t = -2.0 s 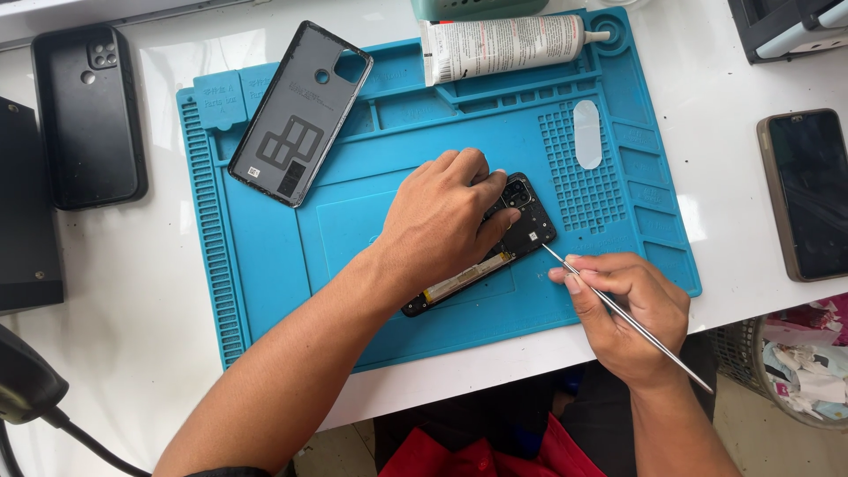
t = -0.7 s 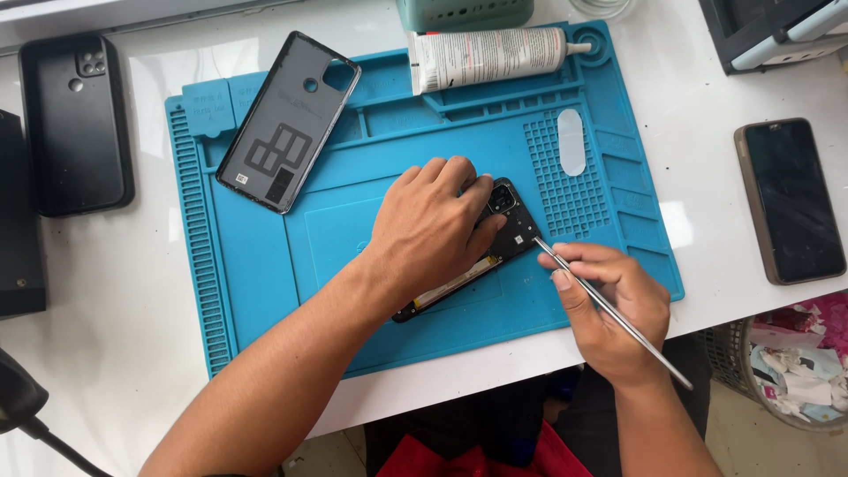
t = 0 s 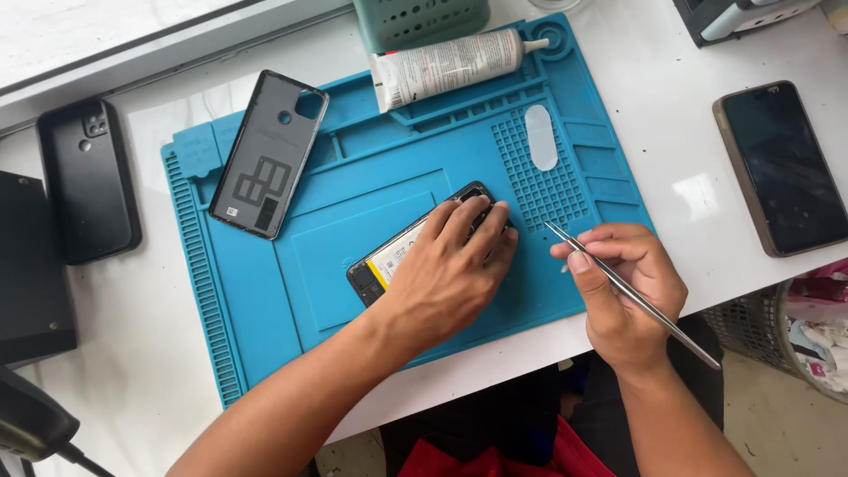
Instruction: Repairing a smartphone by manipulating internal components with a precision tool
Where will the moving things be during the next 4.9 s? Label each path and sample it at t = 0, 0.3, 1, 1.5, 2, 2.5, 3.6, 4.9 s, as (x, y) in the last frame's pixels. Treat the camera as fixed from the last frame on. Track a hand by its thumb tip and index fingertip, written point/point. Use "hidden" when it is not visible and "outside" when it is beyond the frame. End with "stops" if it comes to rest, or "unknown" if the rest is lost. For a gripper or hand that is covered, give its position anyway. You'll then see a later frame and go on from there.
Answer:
long silver metal tweezers: (632, 294) (636, 295) (628, 298) (627, 294) (626, 292) (618, 297) (651, 288) (643, 284)
left hand: (498, 254)/(512, 240) (495, 252)/(506, 247) (497, 254)/(518, 223) (505, 252)/(521, 217) (502, 259)/(493, 267) (502, 228)/(504, 232) (523, 284)/(507, 284) (487, 277)/(456, 197)
right hand: (578, 255)/(590, 254) (578, 257)/(590, 257) (573, 265)/(585, 262) (572, 267)/(583, 261) (570, 261)/(582, 257) (562, 266)/(574, 261) (599, 250)/(614, 252) (590, 253)/(608, 247)

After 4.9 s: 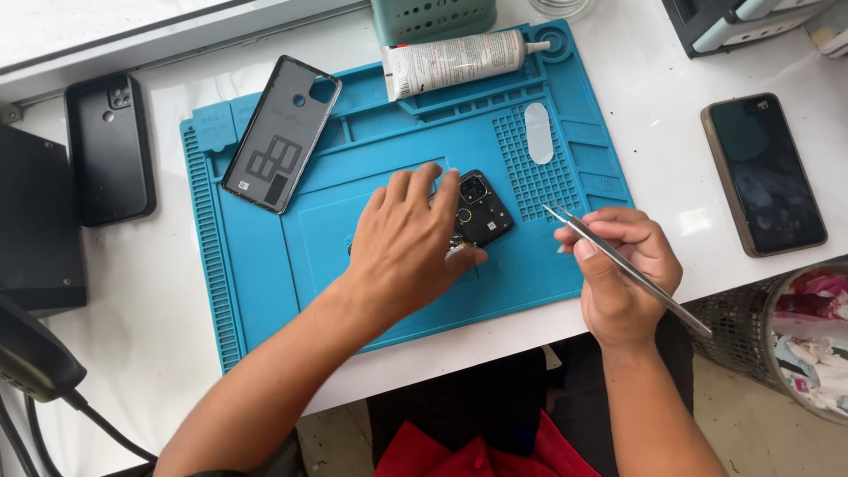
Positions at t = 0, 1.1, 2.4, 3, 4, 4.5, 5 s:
long silver metal tweezers: (627, 269) (577, 295) (573, 295) (567, 299) (565, 298) (566, 298) (567, 288)
left hand: (481, 259)/(457, 181) (487, 274)/(462, 189) (487, 273)/(460, 193) (487, 273)/(460, 192) (489, 273)/(458, 199) stops
right hand: (579, 238)/(596, 234) (535, 255)/(550, 269) (532, 254)/(541, 267) (529, 253)/(539, 274) (528, 256)/(538, 269) (528, 256)/(538, 269) (526, 250)/(536, 262)

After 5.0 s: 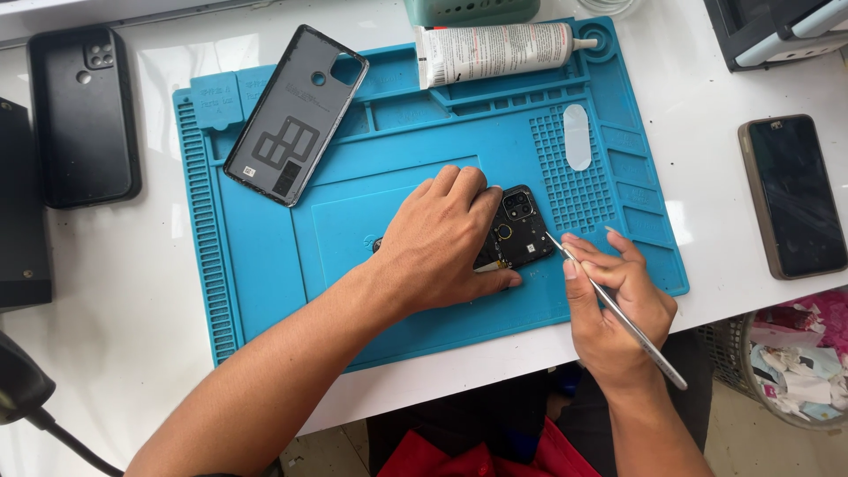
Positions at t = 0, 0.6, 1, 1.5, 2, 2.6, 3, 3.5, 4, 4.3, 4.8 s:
long silver metal tweezers: (616, 309) (608, 305) (604, 318) (610, 324) (594, 326) (580, 319) (594, 329) (594, 328) (597, 326) (591, 309) (603, 319)
right hand: (570, 265)/(582, 279) (563, 259)/(575, 275) (566, 269)/(576, 284) (567, 282)/(582, 291) (560, 281)/(570, 294) (557, 267)/(560, 288) (559, 275)/(571, 296) (561, 276)/(569, 292) (560, 274)/(567, 289) (557, 264)/(564, 277) (563, 273)/(575, 290)

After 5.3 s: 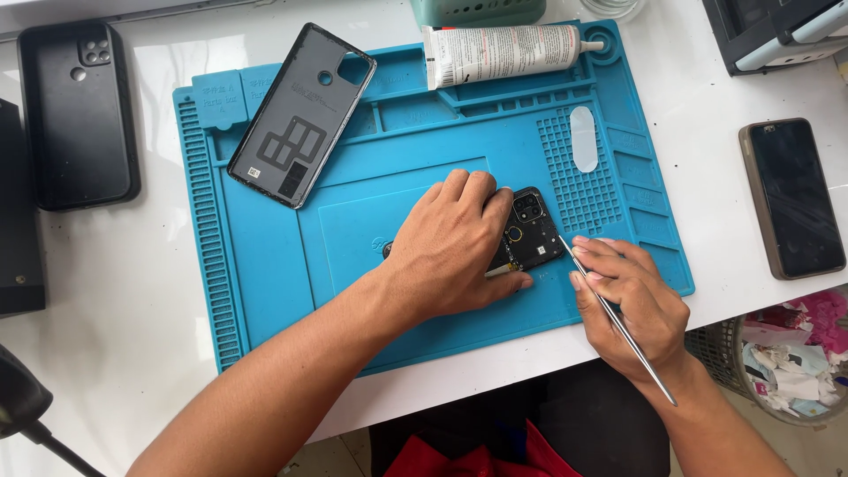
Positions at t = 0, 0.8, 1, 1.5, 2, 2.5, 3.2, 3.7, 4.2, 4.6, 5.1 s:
long silver metal tweezers: (617, 321) (619, 296) (625, 287) (615, 298) (568, 274) (607, 312) (669, 310) (631, 286) (628, 289) (628, 292) (653, 304)
left hand: (532, 286)/(501, 209) (532, 287)/(501, 211) (533, 286)/(501, 209) (535, 280)/(527, 204) (535, 279)/(527, 202) (533, 277)/(526, 199) (532, 277)/(508, 195) (533, 276)/(499, 205) (533, 274)/(541, 215) (532, 276)/(540, 207) (533, 280)/(542, 232)
right hand: (572, 276)/(588, 286) (569, 257)/(583, 262) (571, 254)/(589, 254) (591, 245)/(587, 229) (560, 224)/(567, 228) (579, 261)/(582, 273) (598, 262)/(613, 254) (565, 247)/(581, 252) (559, 247)/(577, 250) (563, 251)/(577, 255) (591, 256)/(607, 263)

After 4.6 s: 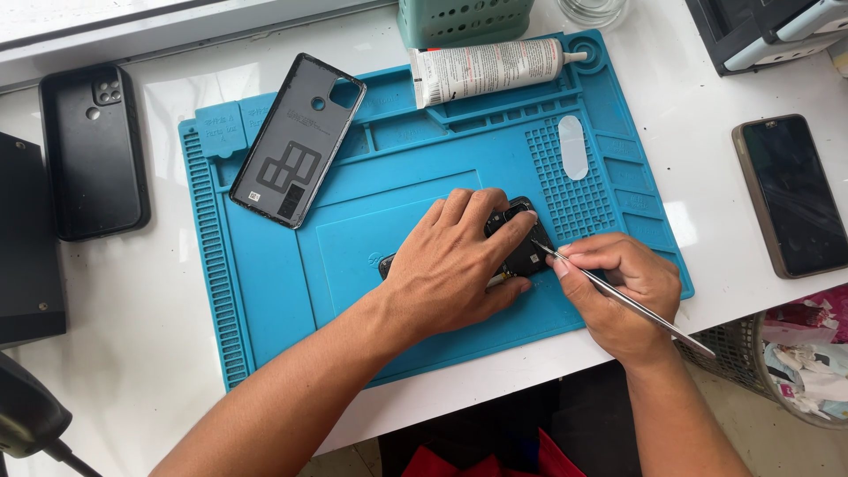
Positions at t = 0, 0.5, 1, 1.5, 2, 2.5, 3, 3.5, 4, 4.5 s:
opened black smartphone with exposed battery: (466, 253) (468, 252) (470, 253) (468, 251) (472, 274) stops
long silver metal tweezers: (623, 298) (647, 310) (657, 303) (649, 299) (653, 304) (626, 326) (620, 321) (600, 311) (615, 316) (621, 314)
left hand: (526, 285)/(530, 217) (528, 289)/(534, 241) (546, 291)/(524, 280) (535, 290)/(492, 205) (519, 321)/(513, 232) (521, 309)/(509, 230) stops
right hand: (556, 259)/(570, 263) (584, 263)/(600, 270) (599, 256)/(614, 258) (591, 252)/(608, 254) (603, 265)/(615, 263) (577, 270)/(590, 293) (570, 268)/(582, 287) (564, 266)/(577, 283) (571, 267)/(583, 285) (575, 267)/(590, 284)

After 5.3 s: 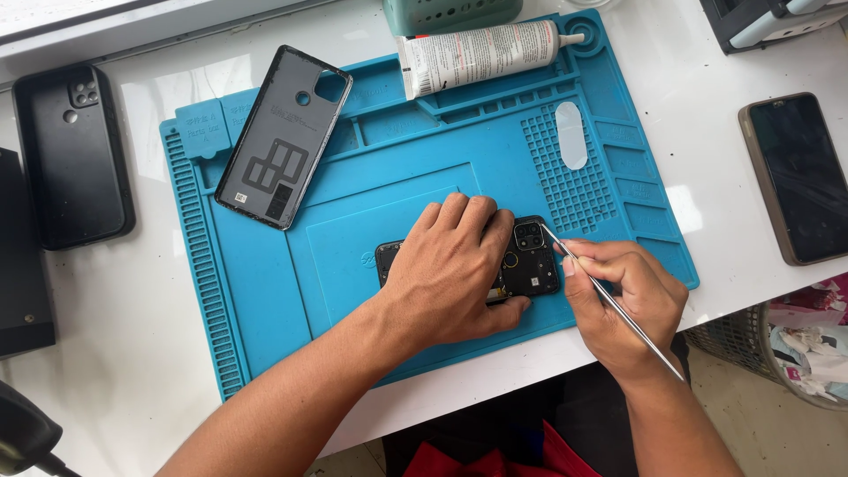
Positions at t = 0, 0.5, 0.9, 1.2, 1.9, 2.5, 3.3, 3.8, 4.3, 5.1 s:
long silver metal tweezers: (612, 302) (614, 302) (615, 301) (627, 306) (656, 322) (651, 326) (657, 300) (634, 312) (619, 320) (628, 314)
left hand: (520, 304)/(503, 223) (520, 304)/(503, 222) (519, 303)/(502, 222) (530, 302)/(512, 218) (526, 251)/(515, 252) (537, 279)/(530, 275) (555, 337)/(512, 320) (539, 313)/(511, 214) (539, 309)/(504, 223) (536, 310)/(508, 225)
right hand: (571, 257)/(584, 273) (570, 258)/(582, 269) (575, 258)/(588, 269) (578, 268)/(594, 278) (602, 286)/(614, 293) (586, 299)/(595, 302) (602, 262)/(617, 269) (579, 269)/(593, 283) (571, 272)/(584, 283) (575, 271)/(592, 285)

